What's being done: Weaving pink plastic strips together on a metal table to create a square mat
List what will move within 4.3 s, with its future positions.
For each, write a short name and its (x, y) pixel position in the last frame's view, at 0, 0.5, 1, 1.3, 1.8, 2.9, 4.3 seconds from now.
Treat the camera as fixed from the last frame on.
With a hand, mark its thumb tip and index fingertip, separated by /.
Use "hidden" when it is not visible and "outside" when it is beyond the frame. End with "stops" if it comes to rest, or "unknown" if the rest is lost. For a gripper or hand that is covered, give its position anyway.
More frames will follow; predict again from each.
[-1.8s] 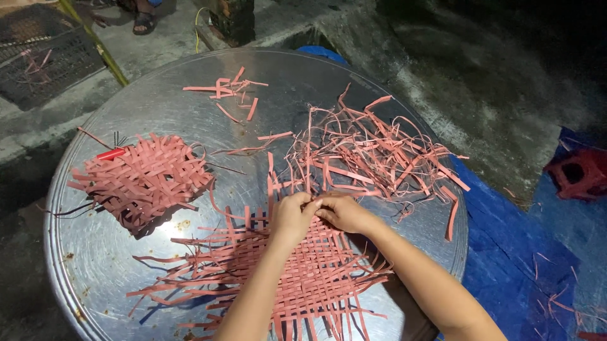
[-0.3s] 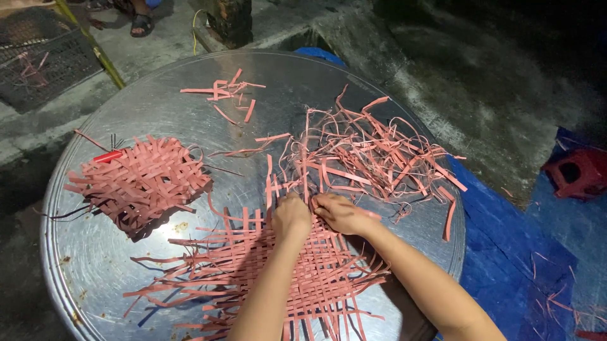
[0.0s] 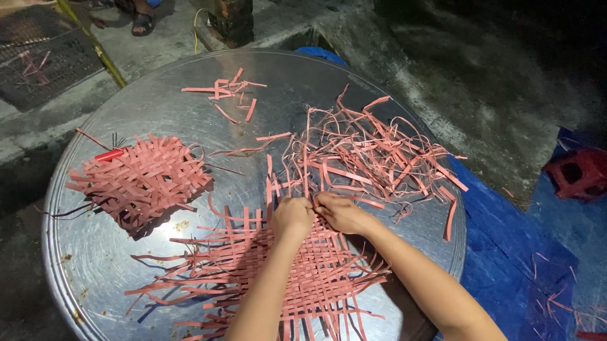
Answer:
pink plastic weaving strip: (315, 200) (312, 201) (312, 200) (313, 201) (307, 204) (306, 206) (297, 209)
left hand: (306, 210)/(315, 207) (299, 210)/(304, 208) (301, 213)/(299, 209) (303, 210)/(297, 204) (303, 208)/(302, 206) (300, 211)/(303, 213) (291, 220)/(295, 216)
right hand: (316, 211)/(321, 211) (317, 212)/(321, 211) (316, 212)/(320, 212) (318, 213)/(322, 213) (317, 212)/(320, 212) (315, 212)/(317, 209) (301, 210)/(296, 210)

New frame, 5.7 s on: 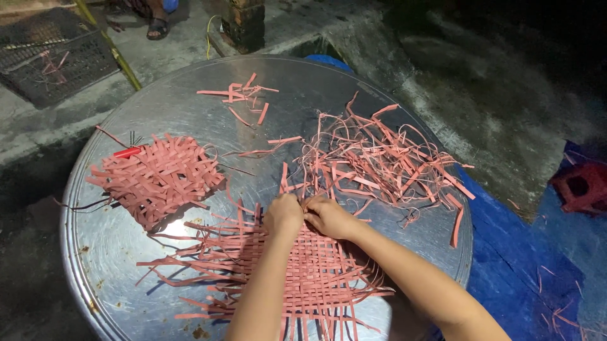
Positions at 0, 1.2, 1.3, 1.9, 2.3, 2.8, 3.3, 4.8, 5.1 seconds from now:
large pink woven mat with loose ends: (302, 268) (297, 269) (297, 269) (297, 268) (296, 268) (295, 271) (291, 271) stops
pink plastic weaving strip: (304, 207) (304, 211) (304, 211) (301, 213) (296, 211) (292, 212) stops
left hand: (293, 209)/(298, 209) (303, 219)/(306, 211) (301, 218)/(301, 211) (293, 206)/(289, 206) (285, 219)/(284, 221) (287, 219)/(288, 221) (287, 209)/(283, 214) (284, 209)/(288, 208) (285, 213)/(287, 211)
right hand: (302, 217)/(308, 217) (305, 218)/(306, 215) (304, 218)/(306, 215) (304, 218)/(306, 214) (305, 219)/(306, 216) (289, 213)/(290, 212) (288, 216)/(288, 212) (290, 218)/(292, 216) (289, 213)/(292, 214)

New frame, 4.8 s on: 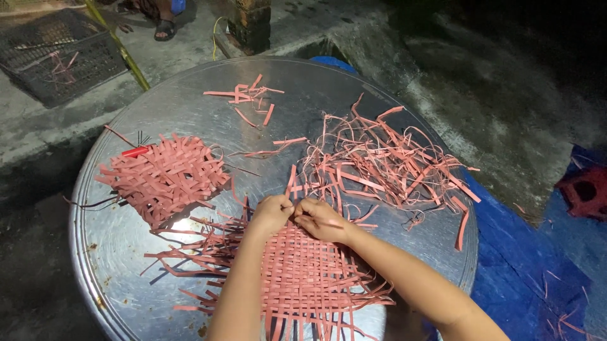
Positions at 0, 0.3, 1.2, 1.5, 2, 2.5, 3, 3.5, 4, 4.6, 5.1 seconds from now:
pink plastic weaving strip: (296, 213) (295, 214) (291, 214) (292, 215) (290, 216) (287, 216) (283, 210) stops
left hand: (290, 210)/(293, 209) (291, 214)/(293, 212) (289, 215)/(287, 215) (290, 206)/(286, 211) (281, 214)/(269, 217) (284, 219)/(262, 219) (279, 208)/(275, 213) (275, 200)/(276, 203) (264, 217)/(269, 213) (266, 215)/(271, 211) (274, 216)/(273, 211)
right hand: (296, 219)/(298, 216) (295, 214)/(298, 215) (297, 215)/(296, 217) (296, 217)/(295, 217) (296, 216)/(300, 214) (289, 215)/(289, 213) (289, 215)/(285, 212) stops

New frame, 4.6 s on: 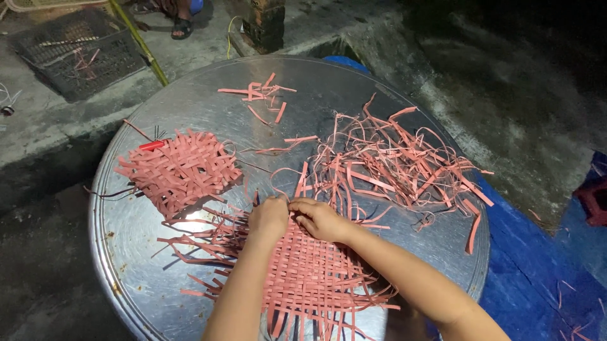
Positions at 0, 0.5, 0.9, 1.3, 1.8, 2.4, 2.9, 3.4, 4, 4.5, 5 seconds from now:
pink plastic weaving strip: (289, 206) (289, 205) (292, 209) (292, 209) (291, 209) (290, 207) (287, 208) (297, 214) (299, 217) (306, 216) (307, 217)
left hand: (275, 211)/(281, 208) (283, 212)/(283, 207) (289, 213)/(287, 213) (289, 212)/(289, 213) (290, 199)/(283, 203) (280, 209)/(281, 208) (276, 214)/(276, 214) (277, 218)/(276, 216) (286, 228)/(235, 201) (295, 231)/(296, 214) (299, 231)/(294, 212)
right hand: (297, 217)/(288, 208) (297, 217)/(290, 207) (296, 224)/(290, 202) (296, 225)/(293, 204) (296, 227)/(291, 202) (295, 226)/(288, 202) (292, 230)/(285, 203) (314, 232)/(316, 215) (315, 245)/(320, 217) (313, 247)/(317, 211) (312, 247)/(317, 212)

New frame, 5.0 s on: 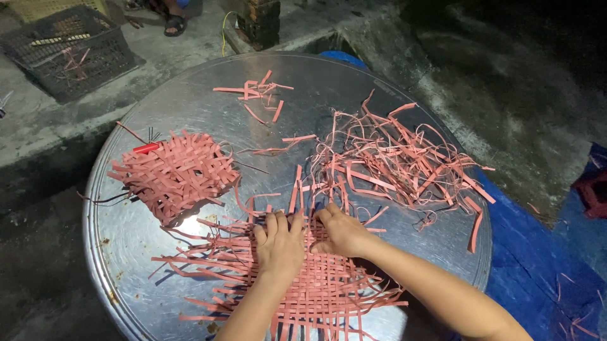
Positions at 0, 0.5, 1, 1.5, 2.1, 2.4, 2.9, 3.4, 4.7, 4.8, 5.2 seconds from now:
large pink woven mat with loose ends: (300, 271) (299, 271) (299, 270) (300, 272) (298, 272) (298, 272) (298, 272) (296, 274) (284, 272) stops
pink plastic weaving strip: (307, 220) (307, 220) (307, 220) (309, 220) (308, 221) (308, 221) (308, 221) (306, 223) (278, 218) (278, 217) (283, 219)
left hand: (300, 234)/(294, 215) (300, 231)/(293, 218) (303, 229)/(294, 221) (303, 229)/(297, 221) (304, 230)/(297, 223) (302, 231)/(298, 219) (304, 230)/(293, 229) (302, 251)/(292, 225) (246, 242)/(247, 237) (245, 243)/(246, 237) (250, 241)/(250, 239)
right hand: (313, 251)/(318, 214) (314, 251)/(318, 214) (313, 250)/(319, 220) (314, 251)/(320, 225) (319, 261)/(320, 220) (318, 261)/(320, 220) (317, 263)/(325, 228) (323, 258)/(323, 228) (283, 219)/(277, 216) (284, 214)/(277, 211) (298, 198)/(292, 197)

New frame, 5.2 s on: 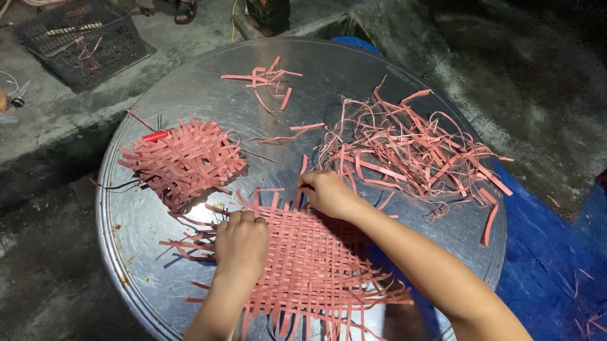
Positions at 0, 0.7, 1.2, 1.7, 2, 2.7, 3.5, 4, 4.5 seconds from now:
pink plastic weaving strip: (288, 208) (280, 206) (265, 192) (268, 191) (267, 190) (266, 191) (265, 194) (262, 199) hidden
left hand: (255, 229)/(256, 228) (233, 207)/(229, 208) (253, 199)/(246, 201) (242, 211)/(237, 209) (232, 204)/(240, 205) (249, 204)/(252, 208) (256, 211)/(258, 208) (254, 209)/(259, 201) (257, 221)/(262, 213)
right hand: (304, 188)/(298, 187) (292, 211)/(285, 209) (273, 213)/(271, 211) (270, 210)/(266, 208) (272, 210)/(268, 207) (272, 211)/(266, 206) (274, 208)/(272, 206) (273, 204)/(269, 200) (306, 201)/(297, 197)

